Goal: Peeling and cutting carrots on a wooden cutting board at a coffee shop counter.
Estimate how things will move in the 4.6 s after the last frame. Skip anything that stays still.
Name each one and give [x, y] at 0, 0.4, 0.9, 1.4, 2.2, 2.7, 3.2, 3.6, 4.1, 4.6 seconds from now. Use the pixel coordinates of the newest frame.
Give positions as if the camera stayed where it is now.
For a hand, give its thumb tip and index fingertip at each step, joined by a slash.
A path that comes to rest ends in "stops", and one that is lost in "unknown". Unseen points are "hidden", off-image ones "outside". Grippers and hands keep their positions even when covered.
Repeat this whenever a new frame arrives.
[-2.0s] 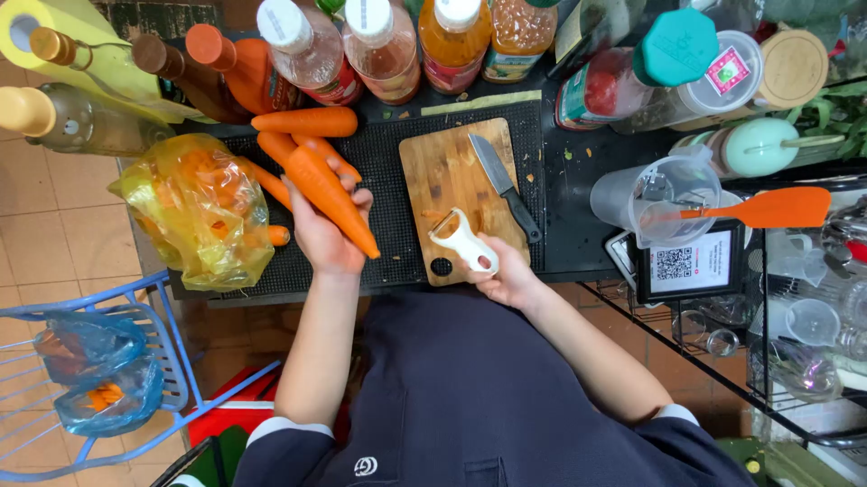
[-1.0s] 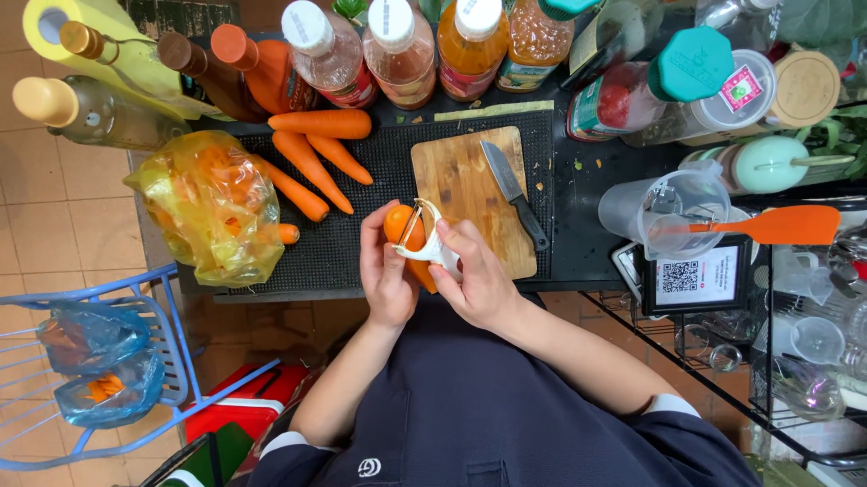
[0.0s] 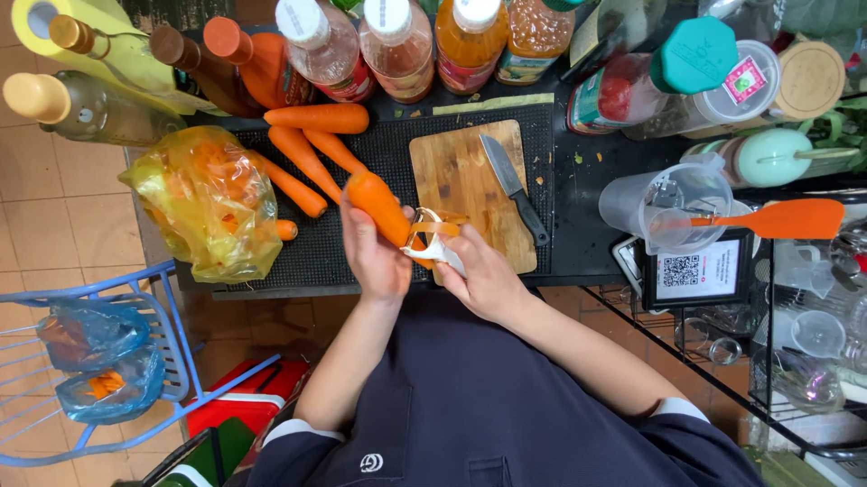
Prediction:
large carrot: [385, 214] [371, 177] [381, 222] [404, 230] [385, 219] [379, 195] [348, 176] [387, 218] [402, 220] [387, 209]
white vegetable peeler: [433, 243] [455, 241] [465, 210] [429, 234] [425, 249] [446, 244] [457, 244] [463, 212] [432, 223] [422, 230]
left hand: [350, 214]/[360, 180] [331, 173]/[338, 142] [343, 201]/[376, 170] [388, 235]/[392, 195] [354, 223]/[367, 186] [345, 191]/[354, 153] [300, 173]/[314, 130] [346, 195]/[380, 164] [375, 232]/[392, 182] [351, 213]/[373, 170]
right hand: [442, 270]/[447, 240] [461, 255]/[463, 225] [478, 232]/[474, 205] [428, 263]/[440, 214] [427, 277]/[432, 228] [451, 267]/[455, 228] [466, 255]/[468, 239] [467, 234]/[474, 196] [434, 251]/[442, 202] [427, 254]/[432, 211]

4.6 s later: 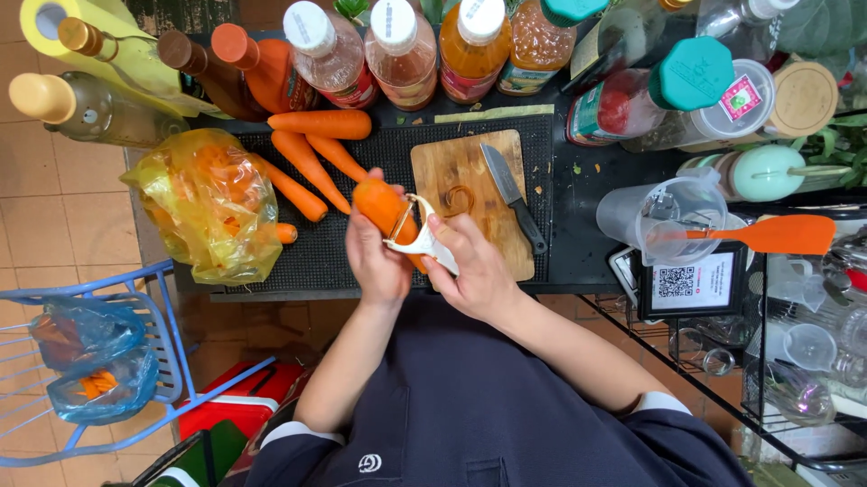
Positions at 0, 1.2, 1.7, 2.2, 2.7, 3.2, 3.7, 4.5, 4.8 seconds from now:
large carrot: [387, 215] [381, 223] [408, 226] [407, 221] [412, 218] [398, 207] [375, 181] [388, 226] [396, 228]
white vegetable peeler: [423, 237] [498, 222] [440, 230] [427, 231] [433, 229] [436, 236] [449, 250] [485, 216] [479, 225]
left hand: [353, 218]/[374, 176] [350, 190]/[397, 166] [383, 233]/[402, 186] [389, 234]/[402, 194] [393, 221]/[408, 185] [363, 208]/[385, 171] [334, 173]/[351, 136] [351, 200]/[397, 185] [356, 218]/[400, 188]
right hand: [426, 260]/[432, 218] [513, 221]/[491, 221] [441, 260]/[455, 210] [427, 260]/[441, 209] [434, 256]/[444, 211] [441, 263]/[449, 219] [454, 273]/[455, 233] [509, 211]/[498, 234] [492, 258]/[491, 216]

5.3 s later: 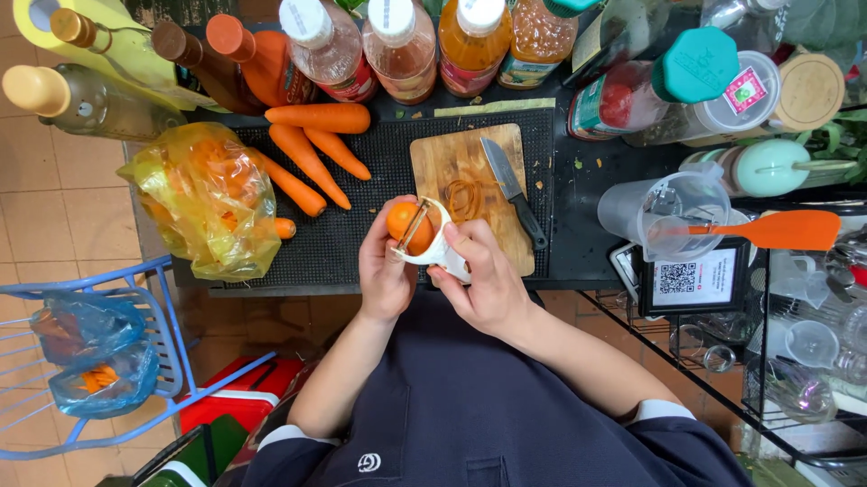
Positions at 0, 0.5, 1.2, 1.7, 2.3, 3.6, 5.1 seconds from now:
large carrot: [410, 230] [405, 209] [362, 160] [396, 200] [413, 219] [391, 203] [347, 199]
white vegetable peeler: [433, 241] [429, 235] [453, 239] [468, 215] [433, 224] [488, 216] [462, 236]
left hand: [393, 245]/[408, 201] [379, 216]/[398, 183] [317, 159]/[334, 125] [363, 201]/[385, 168] [402, 226]/[404, 194] [354, 173]/[413, 161] [310, 176]/[343, 145]
right hand: [433, 274]/[451, 228] [434, 262]/[443, 216] [461, 252]/[470, 222] [472, 236]/[483, 194] [434, 253]/[443, 206] [512, 214]/[490, 219] [475, 252]/[469, 242]

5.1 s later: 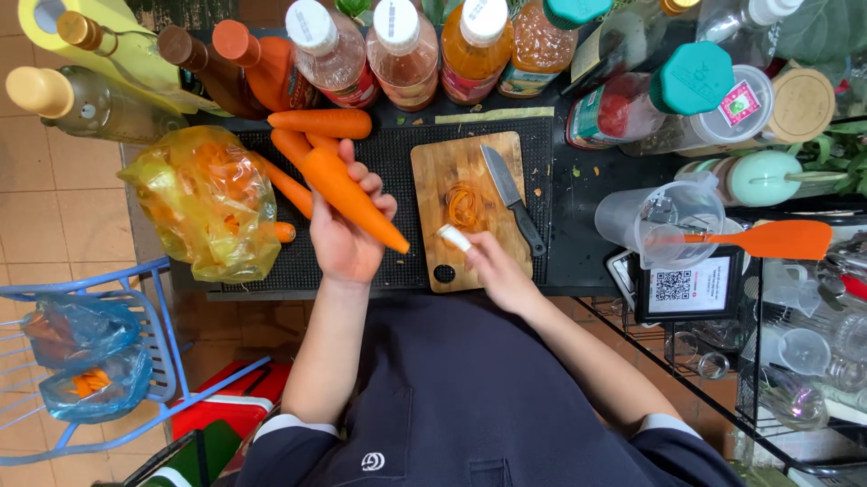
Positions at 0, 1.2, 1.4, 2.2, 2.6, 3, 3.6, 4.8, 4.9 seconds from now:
large carrot: [351, 198] [371, 206] [372, 206] [359, 214] [406, 205] stops
white vegetable peeler: [455, 239] [586, 162] stops
bunch of carrot peels: [463, 207] [463, 207] [456, 205] [478, 192] [322, 261] [239, 326] [248, 307] [244, 240] [227, 230]
yellow plastic bag of peels: [205, 203] [205, 203] [205, 203] [205, 203] [205, 203] [205, 203] [205, 203] [260, 178] [249, 185]
left hand: [312, 174]/[345, 144] [386, 212]/[364, 185] [384, 215]/[361, 189] [349, 245]/[332, 225] [218, 318]/[193, 311] [283, 355]/[291, 347] [265, 350]/[265, 343] [113, 270]/[130, 260] [97, 290]/[119, 310]
right hand: [471, 253]/[465, 243] [452, 241]/[477, 188] [435, 237]/[460, 173] [486, 182]/[477, 177] [329, 251]/[324, 252] [249, 321]/[246, 322] [246, 305]/[245, 306] [222, 249]/[226, 252] [205, 239]/[208, 231]

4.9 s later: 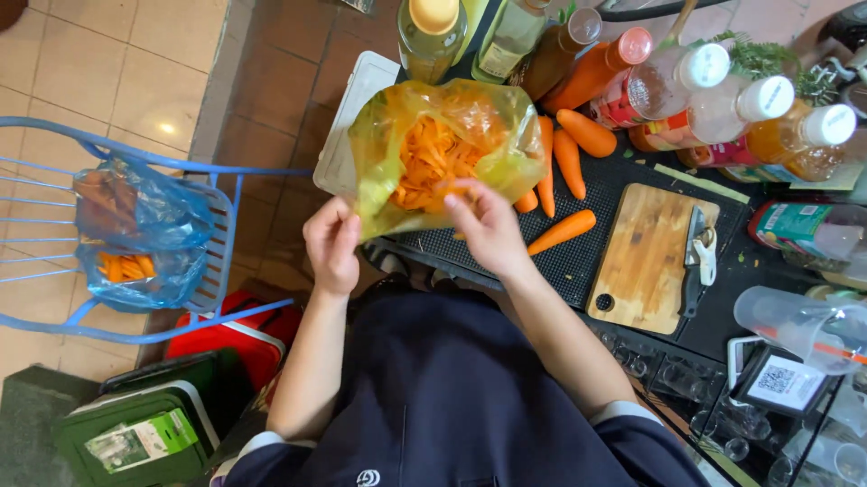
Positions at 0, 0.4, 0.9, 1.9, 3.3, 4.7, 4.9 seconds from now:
large carrot: [564, 231] [564, 231] [564, 231] [612, 232] [708, 258] [742, 269] [742, 269]
black-handled knife: [692, 262] [692, 262] [692, 262] [749, 280] [777, 275] [759, 284] [782, 287]
bunch of carrot peels: [454, 198] [437, 170] [480, 187] hidden hidden hidden hidden
yellow plastic bag of peels: [447, 156] [463, 149] [489, 153] stops
left hand: [346, 212]/[346, 237] [347, 190]/[366, 198] [347, 194]/[344, 179] [626, 230]/[627, 215] [701, 271]/[717, 248] [836, 235]/[847, 224] [818, 244]/[820, 233]
right hand: [450, 201]/[445, 193] [427, 187]/[439, 148] [611, 286]/[618, 272] [730, 310]/[738, 299] [740, 303]/[745, 300] [720, 296]/[728, 302] [718, 297]/[727, 301]

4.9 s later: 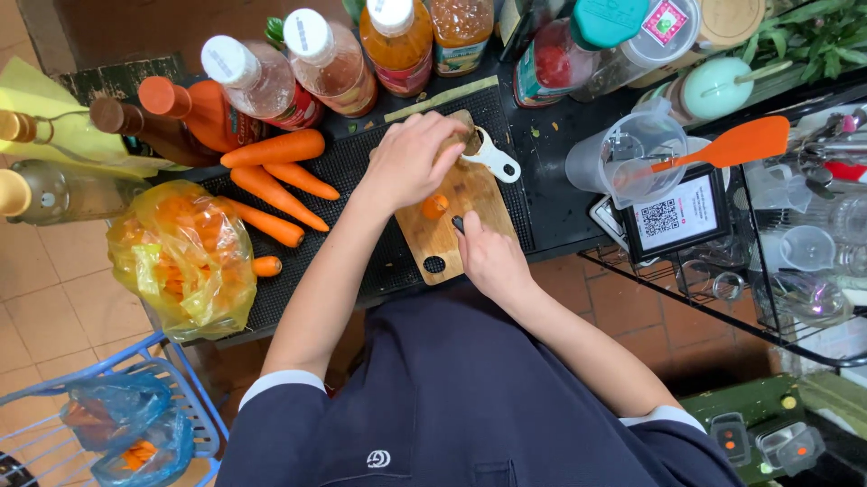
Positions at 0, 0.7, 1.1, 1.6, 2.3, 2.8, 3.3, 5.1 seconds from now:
large carrot: [433, 206] [433, 206] [433, 206] [433, 206] [436, 224] [411, 217] [400, 218] [445, 227]
black-handled knife: [451, 211] [451, 208] [446, 208] [447, 213] [438, 210] [444, 200] hidden [547, 263]
left hand: [457, 146]/[456, 131] [455, 154]/[459, 145] [452, 155]/[456, 148] [452, 164]/[457, 149] [447, 252]/[435, 214] [410, 227]/[399, 215] [383, 218]/[386, 213] [442, 252]/[451, 228]
right hand: [459, 234]/[471, 231] [456, 229]/[467, 227] [451, 229]/[461, 225] [447, 229]/[460, 227] [458, 233]/[462, 226] [455, 220]/[466, 213] [644, 310]/[598, 314] [562, 226]/[547, 227]

